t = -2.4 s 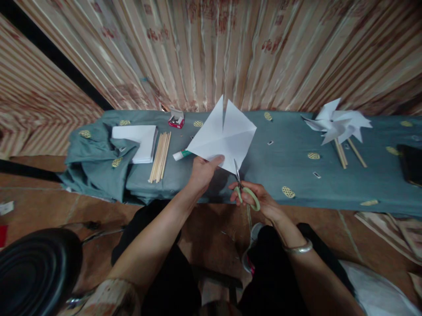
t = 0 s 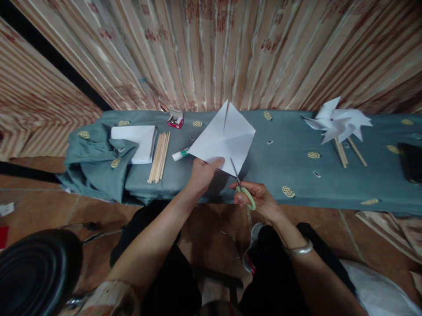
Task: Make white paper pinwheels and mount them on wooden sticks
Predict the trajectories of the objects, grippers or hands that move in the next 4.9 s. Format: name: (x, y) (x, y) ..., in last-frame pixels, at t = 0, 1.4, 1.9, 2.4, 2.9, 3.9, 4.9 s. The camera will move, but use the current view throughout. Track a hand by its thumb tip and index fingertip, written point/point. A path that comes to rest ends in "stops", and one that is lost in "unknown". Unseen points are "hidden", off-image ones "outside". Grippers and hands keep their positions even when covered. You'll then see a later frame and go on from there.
white paper square with diagonal cuts: (223, 139) (230, 147) (231, 148) (231, 148) (232, 150) (215, 141) (243, 158)
green-handled scissors: (241, 187) (242, 186) (243, 186) (244, 186) (244, 186) (257, 196) (270, 165)
left hand: (226, 159)/(221, 157) (231, 165)/(228, 163) (232, 167)/(229, 164) (233, 168)/(230, 165) (234, 169)/(231, 166) (218, 157)/(216, 152) (230, 161)/(234, 160)
right hand: (234, 195)/(229, 190) (232, 193)/(232, 190) (232, 192)/(231, 190) (233, 192)/(232, 189) (233, 191)/(232, 190) (260, 203)/(246, 200) (253, 170)/(259, 164)

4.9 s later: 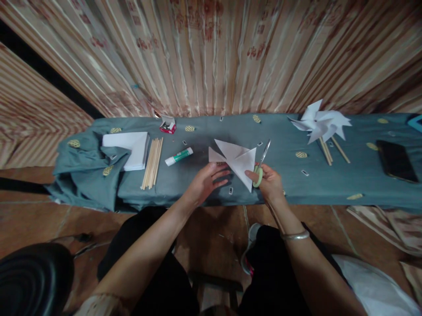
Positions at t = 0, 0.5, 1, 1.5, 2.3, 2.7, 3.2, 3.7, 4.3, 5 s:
white paper square with diagonal cuts: (234, 161) (222, 165) (206, 146) (212, 146) stops
green-handled scissors: (260, 167) (249, 172) (231, 199) (230, 195) stops
left hand: (219, 165)/(224, 163) (231, 180)/(227, 172) (214, 162)/(208, 154) (219, 164)/(212, 154) (219, 166)/(213, 157) (218, 164)/(213, 157) (217, 164)/(213, 155) (217, 164)/(213, 154) (217, 163)/(214, 156) (216, 165)/(212, 160)
right hand: (244, 172)/(249, 166) (234, 180)/(238, 176) (227, 204)/(221, 204) (223, 199)/(219, 200) (222, 199)/(221, 201) (221, 200)/(221, 201) stops

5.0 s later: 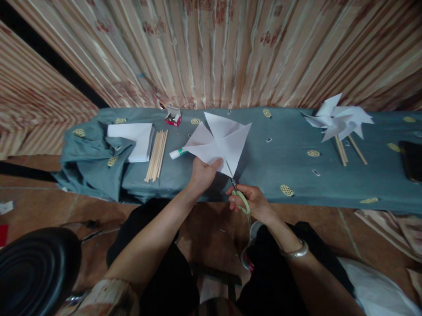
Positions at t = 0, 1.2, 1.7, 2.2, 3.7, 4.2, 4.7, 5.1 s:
white paper square with diagonal cuts: (217, 142) (225, 147) (225, 147) (226, 149) (225, 153) (211, 147) (205, 151) (212, 154)
green-handled scissors: (236, 190) (237, 188) (238, 189) (239, 188) (238, 187) (238, 193) (268, 170) (263, 155)
left hand: (223, 159)/(218, 154) (226, 166)/(222, 161) (227, 167)/(223, 161) (228, 168)/(225, 169) (229, 172)/(226, 171) (218, 162)/(214, 155) (210, 164)/(206, 159) (215, 166)/(212, 162)
right hand: (225, 199)/(228, 198) (225, 196)/(227, 196) (225, 195)/(228, 196) (226, 193)/(227, 194) (226, 192)/(230, 195) (229, 201)/(231, 196) (257, 175)/(271, 162) (262, 158)/(270, 151)

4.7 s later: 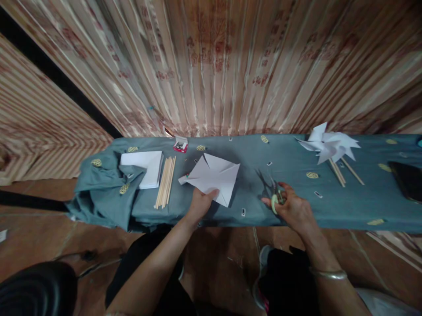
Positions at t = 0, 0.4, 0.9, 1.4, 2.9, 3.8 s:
white paper square with diagonal cuts: (213, 176) (220, 179) (221, 184) stops
green-handled scissors: (274, 193) (267, 179) stops
green and white glue stick: (184, 179) (184, 179) (184, 179) (184, 179) (193, 175) (232, 194)
left hand: (219, 190)/(214, 184) (223, 191)/(219, 186) (218, 188)/(220, 188) (213, 201)/(219, 193) (187, 182)/(188, 172) (227, 202)/(227, 195)
right hand: (264, 198)/(275, 185) (267, 182)/(273, 175) (237, 196)/(229, 187) (232, 193)/(223, 183) (227, 190)/(224, 182) (225, 195)/(220, 189)

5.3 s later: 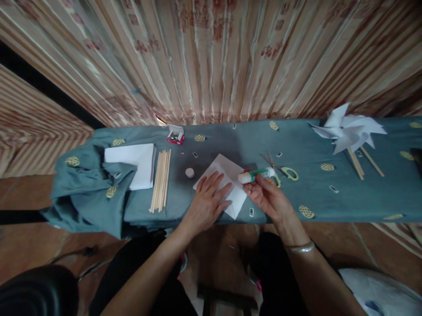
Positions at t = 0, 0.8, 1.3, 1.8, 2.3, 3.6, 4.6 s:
green and white glue stick: (257, 175) (241, 173) (239, 173) (236, 170) (232, 172) (232, 179) (235, 175)
left hand: (228, 202)/(231, 186) (230, 205)/(233, 190) (230, 206)/(231, 191) (231, 207)/(231, 191) stops
right hand: (254, 174)/(248, 174) (231, 179)/(233, 176) (229, 179)/(233, 178) (225, 177)/(232, 179) (222, 179)/(230, 180) (224, 186)/(226, 181) (226, 182)/(230, 179)

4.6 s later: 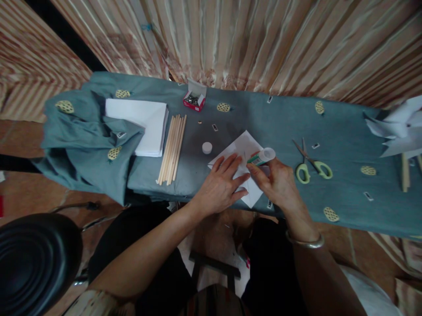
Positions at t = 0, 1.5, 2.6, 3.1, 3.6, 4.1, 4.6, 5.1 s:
green and white glue stick: (261, 158) (288, 166) (277, 171) (272, 172) (230, 155) (200, 145) stops
white glue stick cap: (207, 147) hidden (249, 171) (246, 172) (211, 160) (198, 157) (186, 154) hidden
left hand: (248, 195)/(249, 176) (208, 157)/(216, 144) (257, 180)/(251, 165) (253, 183)/(248, 168) (219, 165)/(220, 154) (187, 150)/(186, 146) (176, 156)/(177, 156) (204, 169)/(208, 165)
right hand: (249, 165)/(252, 162) (288, 166)/(282, 163) (281, 174)/(273, 173) (273, 176)/(266, 174) (255, 178)/(251, 169) (270, 183)/(263, 173) (272, 185)/(266, 176) (280, 183)/(273, 176)

